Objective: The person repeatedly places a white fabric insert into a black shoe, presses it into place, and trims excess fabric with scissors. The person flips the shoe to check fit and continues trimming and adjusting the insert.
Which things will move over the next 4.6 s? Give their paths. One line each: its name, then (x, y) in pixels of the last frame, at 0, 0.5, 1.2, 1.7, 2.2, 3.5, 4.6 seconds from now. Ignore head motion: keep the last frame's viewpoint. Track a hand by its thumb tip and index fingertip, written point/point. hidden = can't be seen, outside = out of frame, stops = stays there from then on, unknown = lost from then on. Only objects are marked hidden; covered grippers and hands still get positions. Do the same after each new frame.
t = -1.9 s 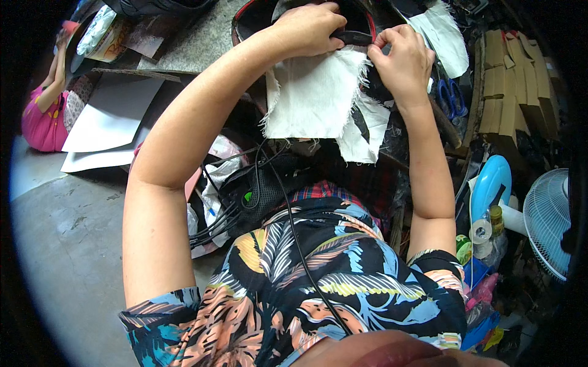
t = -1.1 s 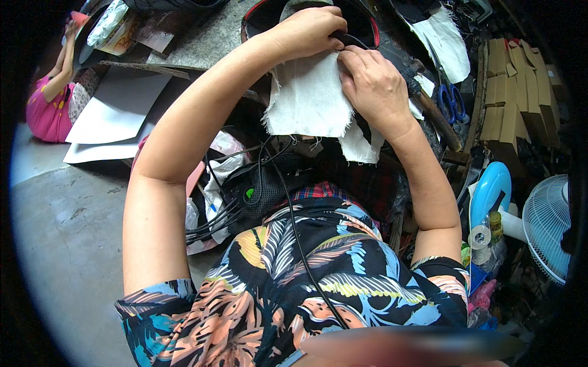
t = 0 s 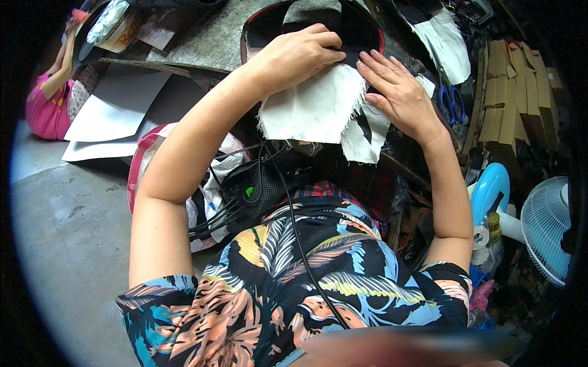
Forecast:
black shoe upper with red trim and white fabric lining: (320, 75) (317, 78) (320, 81) (323, 81) (325, 78) (316, 50) (311, 66)
blue-handled scissors: (446, 86) (445, 88) (371, 116) (364, 110) (439, 88) (444, 99) (444, 99)
left hand: (329, 62)/(343, 53) (330, 60)/(329, 41) (329, 53)/(329, 47) (331, 56)/(328, 53) (340, 47)/(342, 21) (328, 92)/(349, 84) (270, 72)/(266, 65)
right hand: (364, 92)/(357, 62) (451, 102)/(458, 99) (387, 114)/(366, 145) (371, 104)/(358, 138) (432, 88)/(436, 99) (359, 45)/(354, 38) (373, 66)/(365, 53)

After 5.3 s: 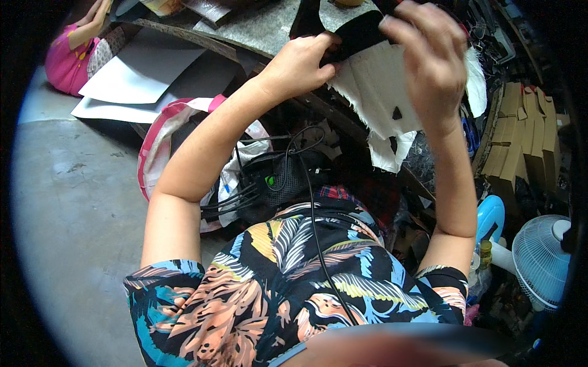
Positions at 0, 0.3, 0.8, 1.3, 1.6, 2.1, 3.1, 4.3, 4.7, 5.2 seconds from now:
black shoe upper with red trim and white fabric lining: (372, 57) (376, 52) (376, 49) (375, 47) (375, 47) (377, 45) (394, 58) stops
left hand: (334, 66)/(338, 42) (337, 60)/(336, 49) (333, 45)/(330, 39) (329, 44)/(330, 45) (337, 51)/(333, 48) (337, 70)/(345, 55) outside outside outside outside
right hand: (408, 45)/(391, 28) (359, 90)/(355, 70) (354, 94)/(352, 67) (326, 104)/(335, 61) (329, 111)/(323, 72) (356, 86)/(356, 60) outside outside outside outside

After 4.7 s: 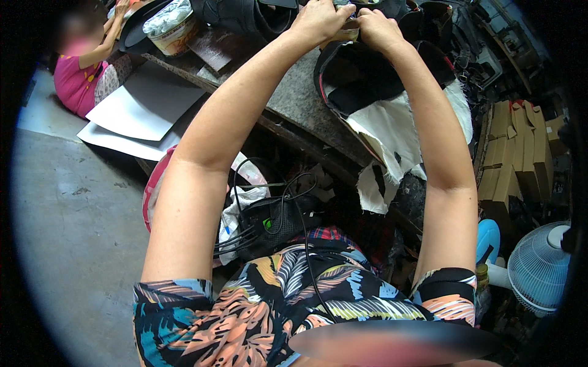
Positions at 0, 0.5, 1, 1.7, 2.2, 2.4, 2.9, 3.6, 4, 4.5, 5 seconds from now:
black shoe upper with red trim and white fabric lining: (377, 108) (377, 108) (369, 101) (377, 111) (376, 107) (377, 107) (377, 108) (367, 94) (371, 99) stops
left hand: (358, 13)/outside (357, 37)/(364, 18) (326, 129)/(315, 115) (311, 108)/(321, 97) (308, 110)/(320, 96) (305, 109)/(317, 95) (311, 106)/(323, 92) (326, 115)/(331, 106) (347, 19)/(344, 9) (354, 14)/(353, 1) (356, 18)/(350, 6)
right hand: (369, 27)/(353, 21) (398, 26)/(382, 23) (361, 129)/(354, 103) (320, 152)/(331, 125) (313, 139)/(323, 113) (312, 149)/(317, 121) (317, 156)/(327, 134) (344, 150)/(357, 137) (404, 41)/(392, 26) (377, 34)/(351, 18) (373, 37)/(367, 31)

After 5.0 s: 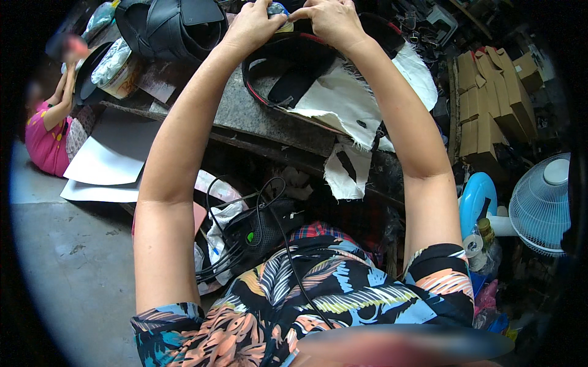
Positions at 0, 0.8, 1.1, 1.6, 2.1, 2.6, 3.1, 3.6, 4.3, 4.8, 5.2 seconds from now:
black shoe upper with red trim and white fabric lining: (317, 90) (291, 123) (285, 114) (286, 115) (282, 123) (284, 131) (284, 132) (285, 133) (285, 120) stops
left hand: (282, 12)/(275, 1) (303, 99)/(304, 71) (297, 77)/(293, 70) (296, 77)/(291, 74) (296, 87)/(301, 83) (298, 121)/(303, 86) (299, 123)/(303, 84) (302, 123)/(307, 88) (293, 94)/(300, 76) (287, 83)/(293, 69) (286, 76)/(293, 65)
right hand: (306, 25)/(300, 21) (313, 90)/(323, 50) (319, 88)/(325, 55) (319, 94)/(323, 66) (316, 114)/(319, 78) (316, 110)/(331, 71) (316, 98)/(330, 57) (316, 96)/(324, 60) (306, 113)/(308, 94) (300, 109)/(296, 94) (295, 114)/(290, 93)

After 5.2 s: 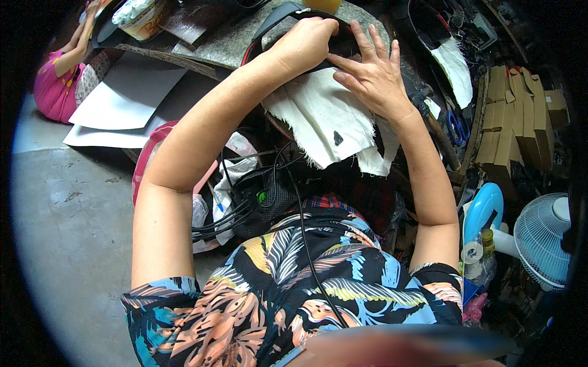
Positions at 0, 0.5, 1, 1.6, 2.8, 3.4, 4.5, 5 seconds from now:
black shoe upper with red trim and white fabric lining: (314, 81) (319, 81) (320, 80) (320, 81) (366, 23) (408, 47) stops
black shoe upper with red trim and white fabric lining: (443, 50) (443, 50) (443, 50) (443, 50) (443, 50) (452, 37) (328, 69) (331, 69)
left hand: (327, 36)/(336, 28) (329, 51)/(336, 39) (330, 51)/(333, 39) (329, 51)/(327, 42) outside (337, 3)/outside (319, 33)/(326, 27) (323, 89)/(327, 44)
right hand: (331, 77)/(328, 55) (359, 71)/(360, 49) (374, 68)/(361, 58) (372, 79)/(367, 52) (390, 34)/(414, 9) (470, 68)/(490, 50) (358, 59)/(345, 33) (356, 78)/(357, 46)

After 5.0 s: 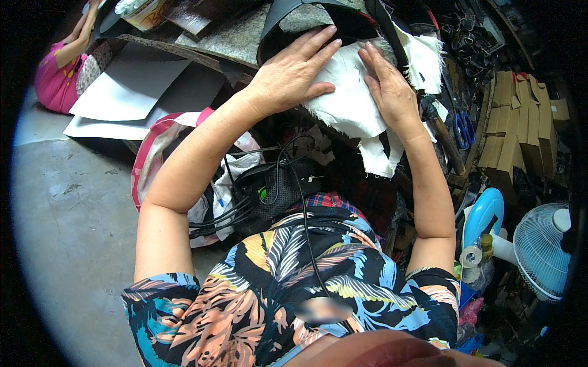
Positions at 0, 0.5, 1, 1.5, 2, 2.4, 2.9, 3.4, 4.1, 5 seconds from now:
black shoe upper with red trim and white fabric lining: (342, 66) (341, 59) (348, 67) (348, 65) (347, 64) (346, 64) (352, 66) (353, 68) (349, 69) (358, 62)
left hand: (331, 85)/(337, 40) (343, 99)/(333, 84) (353, 49)/(355, 16) (354, 52)/(357, 21) (354, 53)/(355, 30) (355, 53)/(353, 29) (356, 53)/(357, 39) (356, 52)/(357, 41) (356, 48)/(350, 32) (343, 39)/(343, 26)
right hand: (365, 76)/(367, 44) (365, 76)/(366, 45) (374, 65)/(374, 44) (371, 37)/(365, 19) (384, 32)/(378, 16) (375, 36)/(367, 20) (380, 37)/(375, 24) (390, 48)/(379, 25) (382, 52)/(374, 28) (439, 128)/(446, 114)

